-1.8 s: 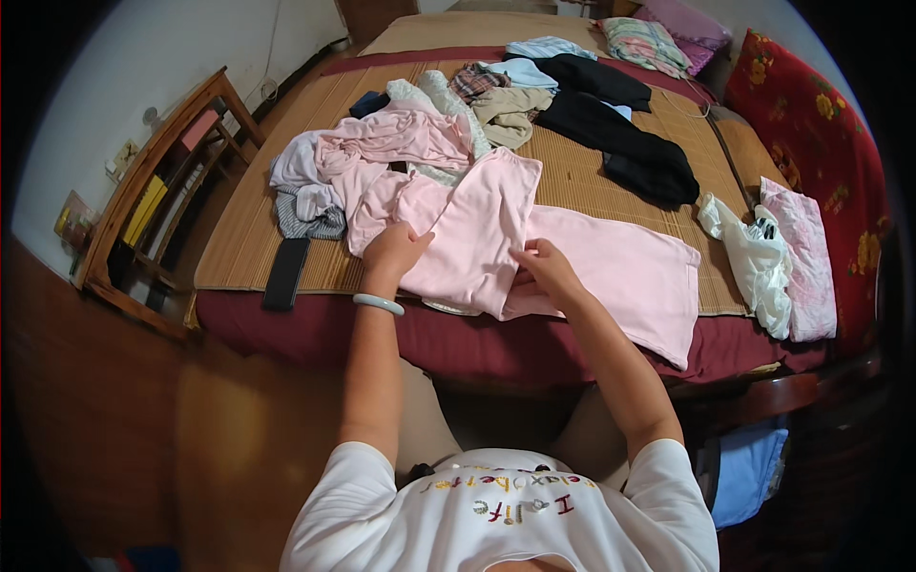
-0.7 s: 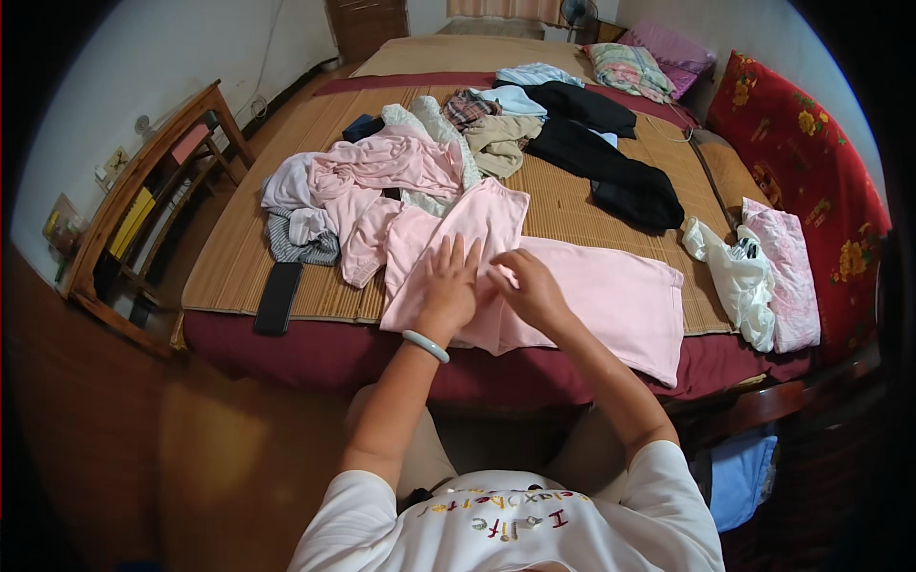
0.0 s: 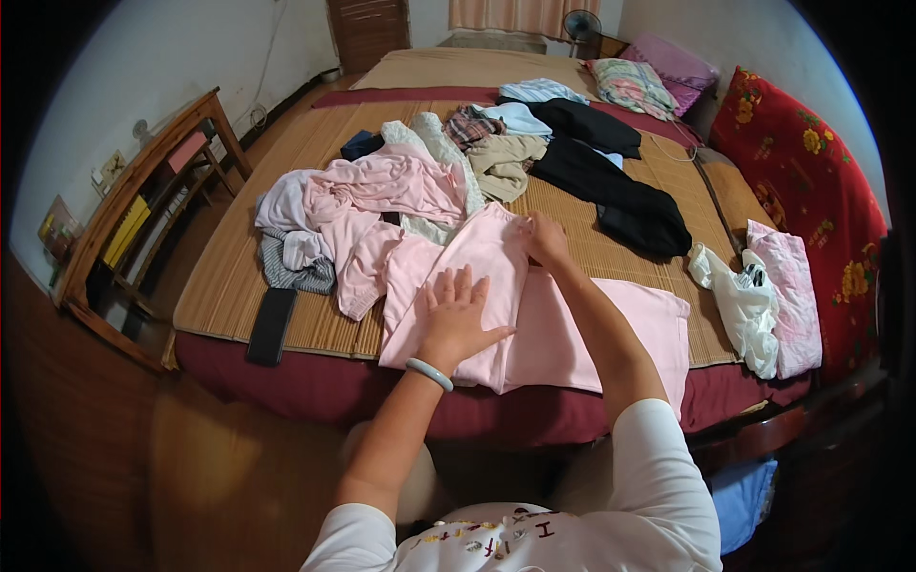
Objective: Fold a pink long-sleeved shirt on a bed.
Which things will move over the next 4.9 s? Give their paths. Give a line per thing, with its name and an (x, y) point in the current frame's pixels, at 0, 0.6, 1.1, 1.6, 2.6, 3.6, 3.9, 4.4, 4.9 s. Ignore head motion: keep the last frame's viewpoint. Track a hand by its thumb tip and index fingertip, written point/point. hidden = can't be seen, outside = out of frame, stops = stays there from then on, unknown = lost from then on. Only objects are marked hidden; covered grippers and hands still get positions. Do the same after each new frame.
pink long-sleeved shirt: (527, 317) (528, 318) (535, 327) (534, 326) (535, 326) (536, 321) (534, 322) (539, 322) (547, 328)
left hand: (507, 331)/(479, 276) (511, 323)/(488, 278) (426, 242)/(455, 260) (449, 287)/(432, 274) (442, 243)/(441, 239) (477, 344)/(470, 330) (479, 349)/(471, 334) (479, 354)/(473, 334) (476, 347)/(464, 334)
right hand: (520, 223)/(530, 216) (512, 208)/(520, 200) (485, 302)/(485, 286) (507, 272)/(514, 271) (526, 280)/(528, 272) (452, 302)/(450, 278) (468, 266)/(479, 240) (470, 272)/(483, 244) (598, 303)/(612, 282)

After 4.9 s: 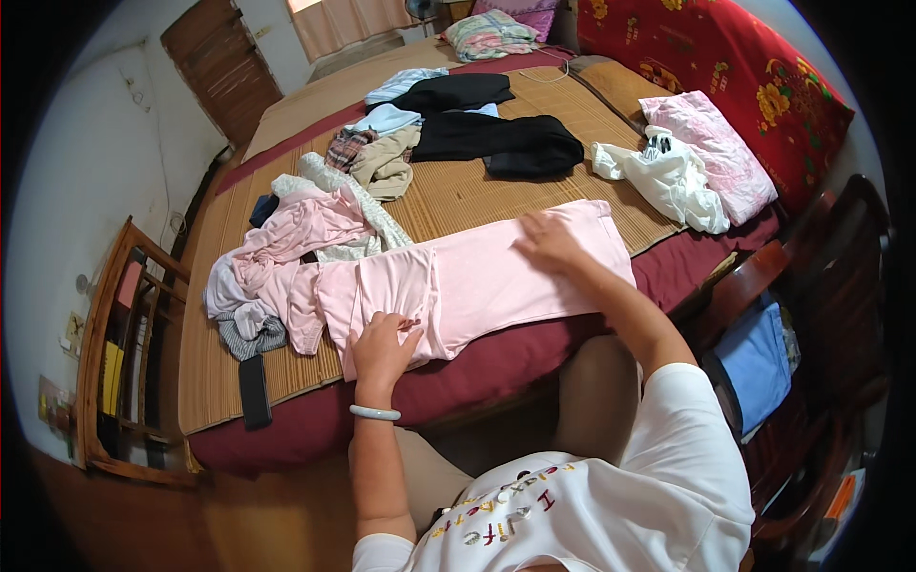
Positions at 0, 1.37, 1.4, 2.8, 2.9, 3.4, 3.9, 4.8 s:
right hand: (515, 243)/(522, 218) (480, 295)/(477, 264) (469, 299)/(466, 267) (501, 251)/(508, 223) (525, 238)/(537, 212) (440, 329)/(432, 292) (542, 240)/(551, 214) (584, 188)/(596, 187)

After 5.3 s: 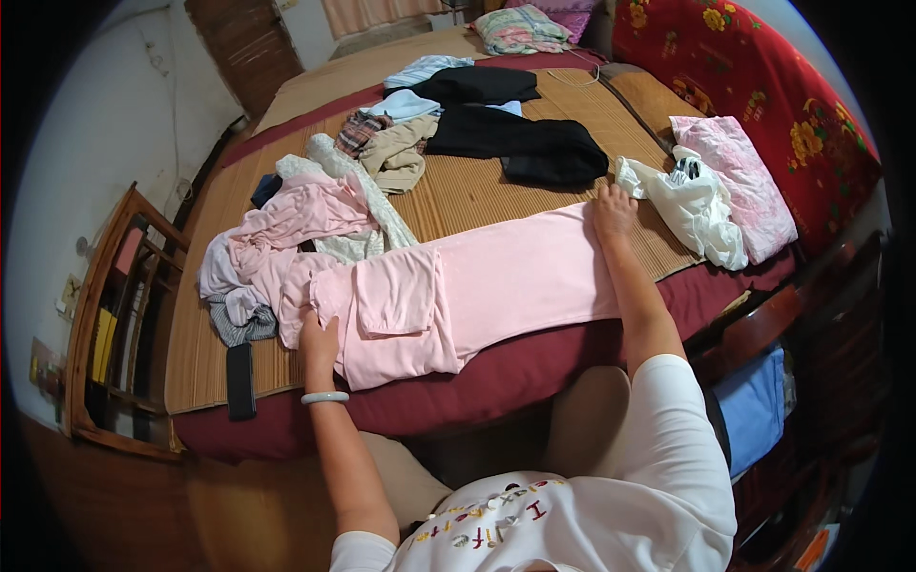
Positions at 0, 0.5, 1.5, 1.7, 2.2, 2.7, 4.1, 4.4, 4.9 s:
pink long-sleeved shirt: (475, 286) (482, 290) (489, 283) (495, 282) (491, 281) (492, 280) (504, 279) (489, 278) (462, 293)
left hand: (334, 316)/(320, 314) (340, 312)/(324, 309) (410, 298)/(400, 275) (406, 294)/(386, 266) (417, 303)/(398, 278) (419, 299)/(393, 269) (438, 304)/(420, 273) unknown
right hand: (596, 200)/(603, 195) (482, 306)/(480, 270) (607, 258)/(619, 239) (611, 259)/(623, 239) (608, 259)/(619, 240) (630, 247)/(636, 239) (629, 259)/(630, 263) (583, 233)/(585, 228) (480, 305)/(478, 295)

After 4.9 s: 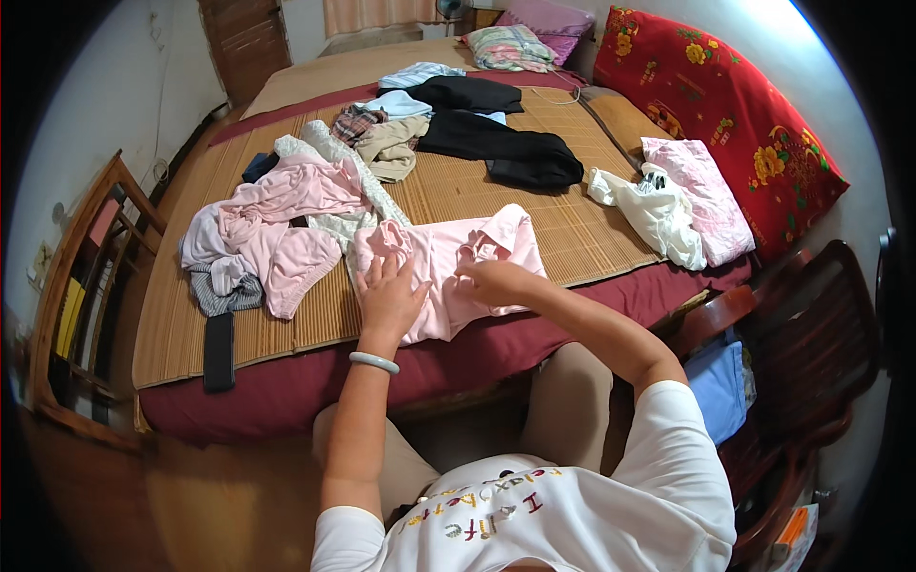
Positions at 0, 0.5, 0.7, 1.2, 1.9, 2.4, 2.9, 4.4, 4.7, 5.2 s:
pink long-sleeved shirt: (449, 275) (455, 275) (450, 271) (445, 273) (446, 275) (445, 276) (453, 276) (456, 276) (462, 274) (479, 263)
left hand: (426, 286)/(409, 256) (497, 326)/(496, 306) (480, 313)/(479, 311) (481, 325)/(478, 323) (488, 334)/(485, 320) (538, 300)/(530, 302) (549, 340)/(556, 314) (443, 295)/(416, 258) (456, 291)/(426, 256) (461, 257)/(441, 239)
right hand: (466, 287)/(463, 279) (514, 221)/(502, 211) (490, 193)/(486, 187) (474, 218)/(486, 214) (495, 195)/(497, 199) (478, 181)/(480, 191) (510, 171)/(515, 177) (528, 235)/(540, 229) (530, 247)/(530, 249) (557, 220)/(549, 224)

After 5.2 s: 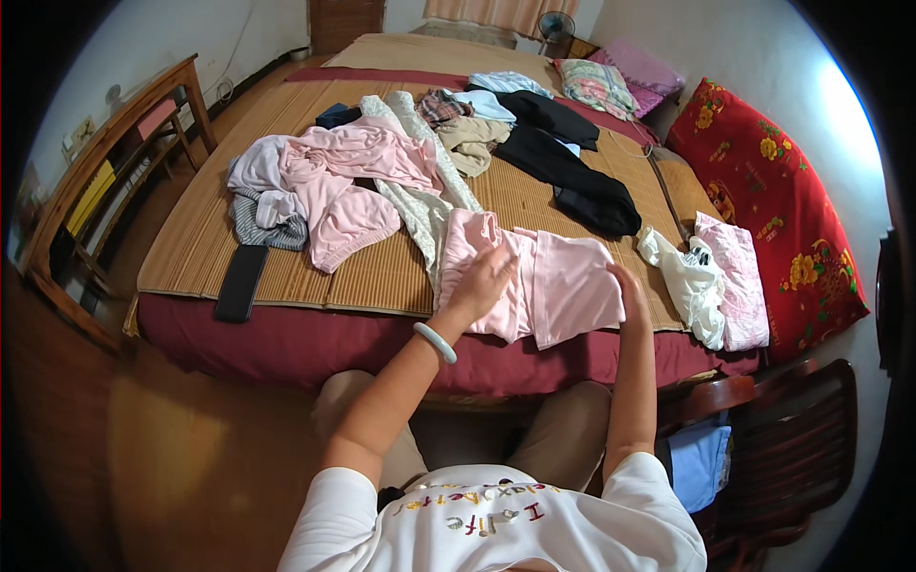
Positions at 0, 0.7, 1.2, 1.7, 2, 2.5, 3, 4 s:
pink long-sleeved shirt: (530, 280) (488, 271) (485, 273) (476, 271) (479, 267) (479, 262) (483, 269) (481, 275)
left hand: (518, 269)/(502, 245) (461, 244)/(463, 245) (463, 272)/(427, 244) (458, 284)/(439, 255) (518, 327)/(514, 310) (510, 326)/(511, 324) (492, 308)/(497, 291) (519, 336)/(519, 324)
right hand: (612, 264)/(604, 266) (502, 205)/(502, 202) (443, 205)/(455, 205) (477, 184)/(483, 200) (501, 207)/(503, 220) (495, 178)/(502, 202) (495, 190)/(503, 198) (445, 223)/(450, 206)

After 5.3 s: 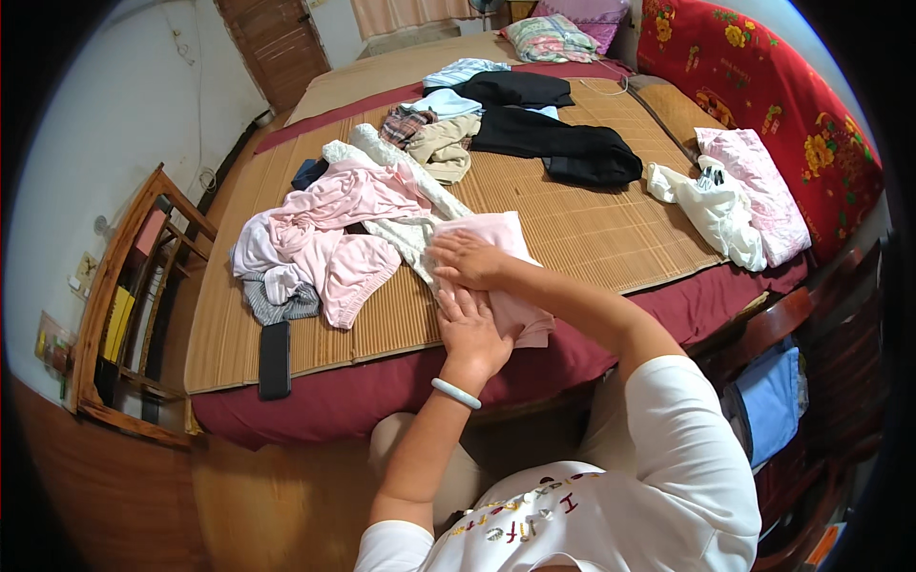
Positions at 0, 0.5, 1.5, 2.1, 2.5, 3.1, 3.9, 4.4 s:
left hand: (517, 327)/(473, 291) (517, 324)/(479, 284) (515, 328)/(476, 288) (528, 358)/(495, 305) (518, 335)/(517, 319) (508, 312)/(510, 301) (465, 304)/(441, 307) (491, 289)/(479, 274)
right hand: (436, 274)/(427, 255) (432, 250)/(435, 225) (469, 268)/(461, 239) (438, 237)/(444, 216) (465, 287)/(448, 261) (482, 236)/(486, 213) (530, 257)/(537, 241) (521, 247)/(520, 243)

